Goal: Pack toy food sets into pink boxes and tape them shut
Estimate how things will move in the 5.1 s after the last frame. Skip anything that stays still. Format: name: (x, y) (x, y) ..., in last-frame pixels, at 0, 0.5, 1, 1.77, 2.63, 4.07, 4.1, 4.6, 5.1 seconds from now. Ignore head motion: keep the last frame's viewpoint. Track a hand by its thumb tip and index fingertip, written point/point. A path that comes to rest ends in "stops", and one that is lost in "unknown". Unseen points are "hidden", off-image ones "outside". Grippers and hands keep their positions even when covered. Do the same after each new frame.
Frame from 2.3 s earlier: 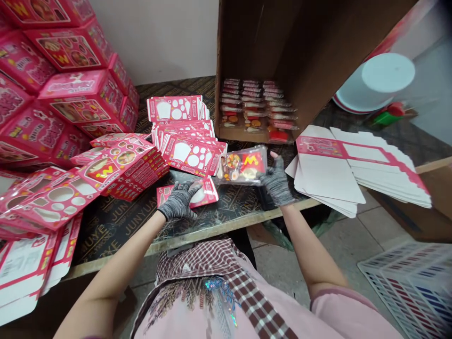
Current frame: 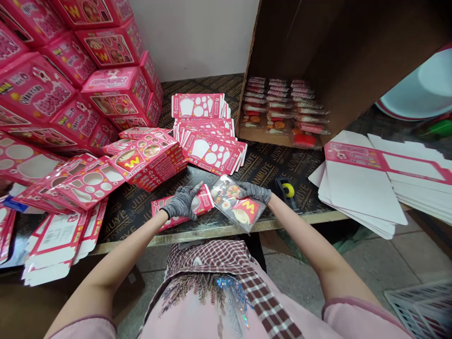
pink toy packaging box: (183, 205) (182, 211) (182, 210) (176, 210) (234, 193) (234, 204) (234, 204) (242, 205) (258, 192)
toy food set in clear plastic: (237, 202) (234, 217) (222, 209) hidden hidden hidden hidden hidden hidden
left hand: (196, 218)/(201, 182) (197, 228)/(194, 194) (195, 230)/(197, 197) (195, 228)/(199, 193) (214, 172)/(224, 169) (224, 197)/(223, 191) (224, 196)/(223, 191) (230, 201)/(236, 195) (249, 192)/(261, 186)
right hand: (235, 198)/(227, 190) (229, 212)/(218, 207) (215, 205)/(207, 196) (208, 202)/(208, 187) (247, 161)/(243, 166) (250, 187)/(245, 185) (248, 187)/(244, 185) (254, 201)/(250, 192) (295, 205)/(297, 207)

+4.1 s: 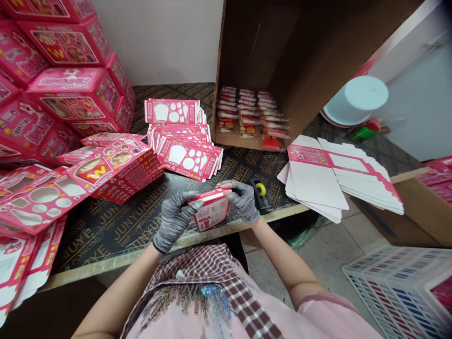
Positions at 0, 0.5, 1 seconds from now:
pink toy packaging box: (210, 209) (219, 208) (233, 194)
left hand: (201, 201)/(200, 196) (207, 206)/(213, 200) (225, 195)/(236, 188)
right hand: (223, 191)/(220, 189) (230, 203)/(226, 195) (267, 204)/(269, 205)

